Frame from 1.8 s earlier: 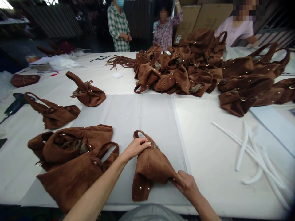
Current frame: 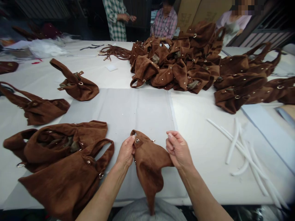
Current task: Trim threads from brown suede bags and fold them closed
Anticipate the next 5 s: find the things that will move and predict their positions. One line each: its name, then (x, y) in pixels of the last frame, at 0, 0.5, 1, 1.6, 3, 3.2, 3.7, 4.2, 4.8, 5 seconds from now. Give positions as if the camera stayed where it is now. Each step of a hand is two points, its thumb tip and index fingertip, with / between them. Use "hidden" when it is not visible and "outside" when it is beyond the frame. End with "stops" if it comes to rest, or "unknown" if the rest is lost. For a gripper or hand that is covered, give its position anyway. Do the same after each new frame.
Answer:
brown suede bag: (148, 163) (147, 163) (153, 150) (157, 34) hidden hidden hidden hidden hidden hidden
brown suede bag: (65, 183) (65, 183) (65, 183) (65, 183) (97, 186) (143, 178) (152, 178) (153, 180) (153, 177) (153, 177)
right hand: (170, 135)/(168, 135) (170, 156)/(169, 154) (173, 135)/(175, 143) (176, 134)/(168, 136) (141, 157)/(139, 159) (149, 147)/(148, 148) (156, 153)/(151, 150) (155, 157)/(154, 160) (159, 151)/(157, 150) (160, 153)/(157, 150)

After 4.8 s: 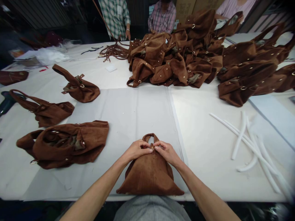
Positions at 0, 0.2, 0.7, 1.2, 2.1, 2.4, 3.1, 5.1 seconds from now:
brown suede bag: (150, 172) (150, 172) (150, 172) (149, 170) (140, 137) (149, 149) (163, 154) hidden
left hand: (151, 150)/(152, 149) (152, 149)/(152, 150) (152, 149)/(153, 149) (125, 184)/(130, 165) (118, 127)/(117, 128) (124, 147)/(125, 154) (156, 133)/(152, 140) (123, 130)/(126, 129)
right hand: (156, 147)/(154, 146) (157, 149)/(155, 146) (157, 151)/(155, 152) (185, 154)/(186, 153) (183, 139)/(182, 138) (184, 130)/(182, 131) (158, 149)/(154, 142) unknown

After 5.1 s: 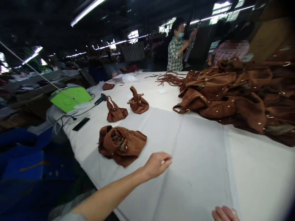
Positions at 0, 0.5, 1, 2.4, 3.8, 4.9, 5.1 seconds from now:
brown suede bag: (125, 144) (122, 144) (124, 148) (204, 209) (194, 198) (201, 181) (202, 184)
left hand: (171, 159)/(173, 158) (126, 143)/(126, 142) (128, 150)/(129, 141) (193, 192)/(190, 183) (181, 174)/(178, 168) (184, 179)/(181, 190) (188, 179)/(184, 190)

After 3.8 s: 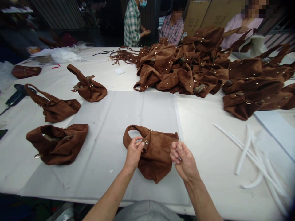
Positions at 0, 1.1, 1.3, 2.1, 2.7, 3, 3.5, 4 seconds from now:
brown suede bag: (153, 153) (154, 138) (154, 139) (153, 137) (151, 134) (147, 137) (143, 148) (144, 148)
left hand: (144, 142)/(142, 138) (143, 144)/(144, 153) (146, 142)/(146, 151) (137, 135)/(143, 136) (131, 132)/(138, 135) (125, 137)/(132, 135) (119, 153)/(124, 151) (120, 153)/(124, 152)
right hand: (176, 147)/(176, 150) (151, 150)/(148, 146) (153, 150)/(150, 150) (167, 143)/(167, 144) (151, 156)/(145, 156) (169, 138)/(169, 140) (164, 130)/(163, 130) (167, 132)/(165, 134)

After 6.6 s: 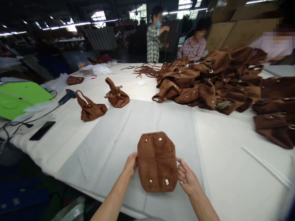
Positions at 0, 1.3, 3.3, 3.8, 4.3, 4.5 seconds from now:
brown suede bag: (157, 161) (166, 169) (164, 165) (165, 160) (167, 155) (164, 156)
left hand: (140, 151)/(140, 154) (172, 147)/(167, 150) (161, 143)/(157, 146) (161, 141)/(157, 144) (157, 138)/(153, 140) (157, 138)/(153, 139)
right hand: (181, 159)/(178, 160) (187, 149)/(184, 149) (178, 146)/(176, 149) (174, 146)/(174, 144) (192, 157)/(192, 158) (183, 168)/(183, 166)

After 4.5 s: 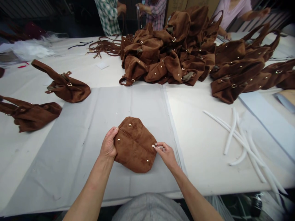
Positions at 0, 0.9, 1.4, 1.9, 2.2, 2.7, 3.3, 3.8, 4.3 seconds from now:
brown suede bag: (135, 145) (117, 140) (123, 130) (121, 149) (116, 157) (117, 161) (116, 172) (111, 176) (111, 176)
left hand: (119, 130)/(117, 131) (85, 129)/(89, 122) (88, 138)/(95, 129) (78, 146)/(85, 142) (121, 121)/(120, 125) (110, 148)/(114, 144) (101, 171)/(107, 167) (105, 154)/(103, 155) (104, 155)/(108, 149)
right hand: (156, 148)/(156, 146) (162, 151)/(163, 152) (165, 146)/(164, 149) (143, 135)/(146, 136) (134, 147)/(136, 149) (139, 146)/(139, 152) (115, 156)/(119, 160) (110, 167)/(112, 170) (109, 159)/(103, 160)

